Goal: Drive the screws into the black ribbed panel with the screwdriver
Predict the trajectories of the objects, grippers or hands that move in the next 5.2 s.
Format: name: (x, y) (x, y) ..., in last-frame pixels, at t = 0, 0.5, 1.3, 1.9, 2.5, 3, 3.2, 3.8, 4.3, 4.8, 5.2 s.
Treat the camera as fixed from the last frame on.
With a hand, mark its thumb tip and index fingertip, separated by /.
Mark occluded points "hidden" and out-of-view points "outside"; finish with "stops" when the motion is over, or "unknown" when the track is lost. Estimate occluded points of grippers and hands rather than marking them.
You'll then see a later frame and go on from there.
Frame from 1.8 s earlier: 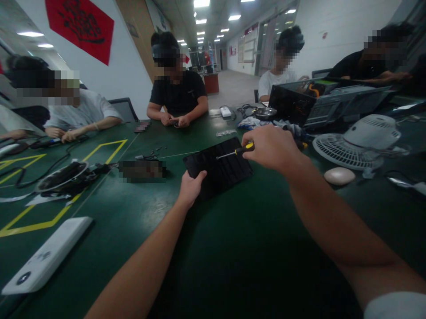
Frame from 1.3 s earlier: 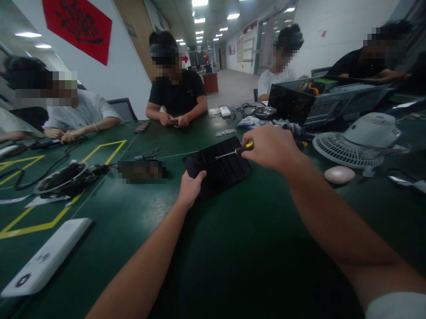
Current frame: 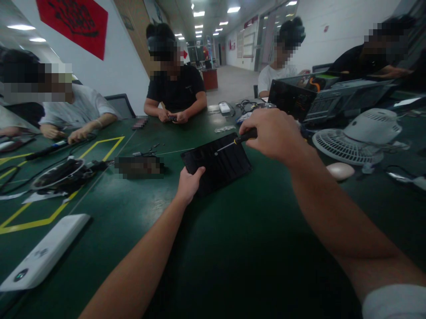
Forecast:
yellow and black screwdriver: (238, 141) (237, 143) (237, 147) (241, 146) (236, 147) (238, 153) (241, 144) (237, 147) (237, 147) (240, 144) (237, 146)
right hand: (247, 138)/(239, 136) (246, 140)/(237, 140) (242, 148)/(244, 145) (253, 147)/(249, 140) (249, 147)/(244, 142) (242, 149)/(249, 150) (247, 145)/(251, 142) (245, 147)/(244, 142) (244, 147)/(242, 143) (247, 144)/(248, 141) (244, 146)/(242, 142)

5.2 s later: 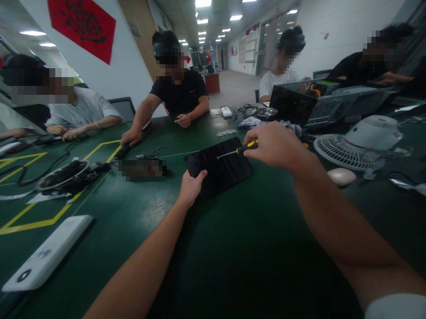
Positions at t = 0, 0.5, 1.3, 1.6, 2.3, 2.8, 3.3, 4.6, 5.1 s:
right hand: (246, 151)/(244, 146) (246, 152)/(242, 146) (245, 150)/(251, 152) (247, 156)/(250, 150) (249, 152)/(246, 149) (246, 150)/(245, 147) (247, 157)/(249, 149) (240, 153)/(239, 151) (240, 151)/(243, 153)

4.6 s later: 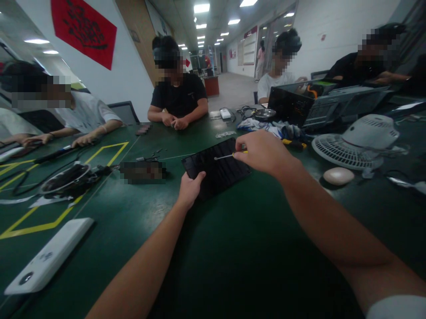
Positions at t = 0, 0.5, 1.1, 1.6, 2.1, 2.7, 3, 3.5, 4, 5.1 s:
right hand: (237, 154)/(237, 152) (238, 151)/(241, 153) (247, 147)/(244, 145) (239, 152)/(237, 150) (241, 149)/(241, 150) (239, 153)/(240, 155) (240, 154)/(242, 159) (240, 162)/(238, 155) (243, 152)/(240, 147) (244, 150)/(247, 146)

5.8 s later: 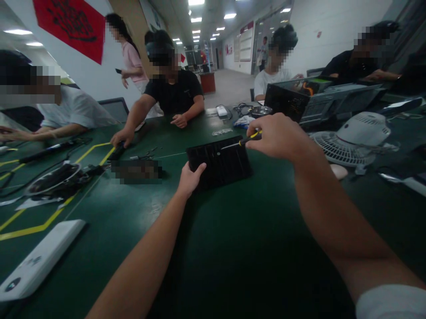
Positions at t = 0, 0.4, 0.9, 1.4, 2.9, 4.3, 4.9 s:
right hand: (249, 143)/(247, 138) (245, 147)/(242, 141) (244, 147)/(241, 141) (242, 143)/(250, 146) (247, 147)/(243, 141) stops

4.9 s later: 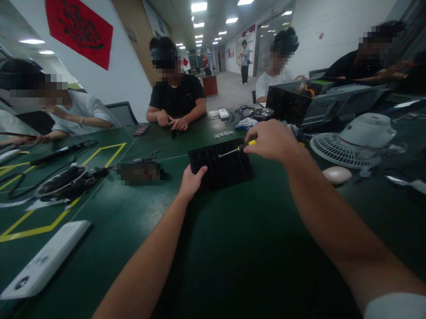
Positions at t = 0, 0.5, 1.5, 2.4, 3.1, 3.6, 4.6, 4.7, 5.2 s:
right hand: (245, 148)/(245, 144) (244, 148)/(248, 144) (249, 145)/(254, 143) (246, 148)/(246, 143) (244, 148)/(245, 146) (243, 149)/(248, 153) (247, 149)/(245, 147) stops

